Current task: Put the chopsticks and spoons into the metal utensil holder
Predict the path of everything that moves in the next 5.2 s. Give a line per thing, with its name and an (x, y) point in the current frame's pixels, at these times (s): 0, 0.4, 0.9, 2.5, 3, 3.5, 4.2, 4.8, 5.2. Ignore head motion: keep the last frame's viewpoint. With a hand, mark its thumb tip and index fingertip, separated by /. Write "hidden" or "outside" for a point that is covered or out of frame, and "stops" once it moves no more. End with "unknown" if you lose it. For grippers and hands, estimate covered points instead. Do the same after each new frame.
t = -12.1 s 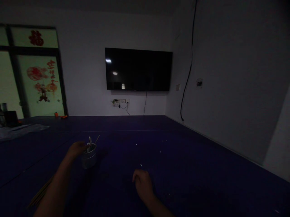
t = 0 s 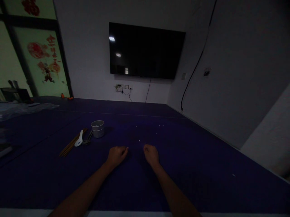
bundle of wooden chopsticks: (72, 143) (72, 143) (72, 143) hidden hidden (73, 140) (71, 142) (90, 118) (127, 144)
left hand: (128, 149)/(124, 156) (103, 135)/(101, 138) (84, 137)/(83, 141) unknown
right hand: (146, 149)/(143, 152) (147, 149)/(144, 152) (147, 150)/(144, 152) (146, 151)/(142, 153) (146, 151)/(142, 153) (146, 152)/(141, 153) (146, 151)/(141, 153) (142, 150)/(137, 149) (129, 144)/(127, 138)

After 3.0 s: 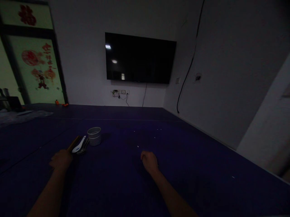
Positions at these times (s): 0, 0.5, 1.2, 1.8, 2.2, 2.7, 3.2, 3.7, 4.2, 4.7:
bundle of wooden chopsticks: hidden (67, 150) (65, 152) (86, 129) (125, 152) (125, 156) stops
right hand: (145, 157)/(141, 160) (145, 158)/(140, 160) (145, 157)/(140, 160) (141, 156)/(136, 156) (127, 151)/(125, 145) (127, 156)/(122, 158) (127, 158)/(121, 156) (127, 159)/(121, 155) (128, 160)/(121, 155) (128, 160)/(120, 157)

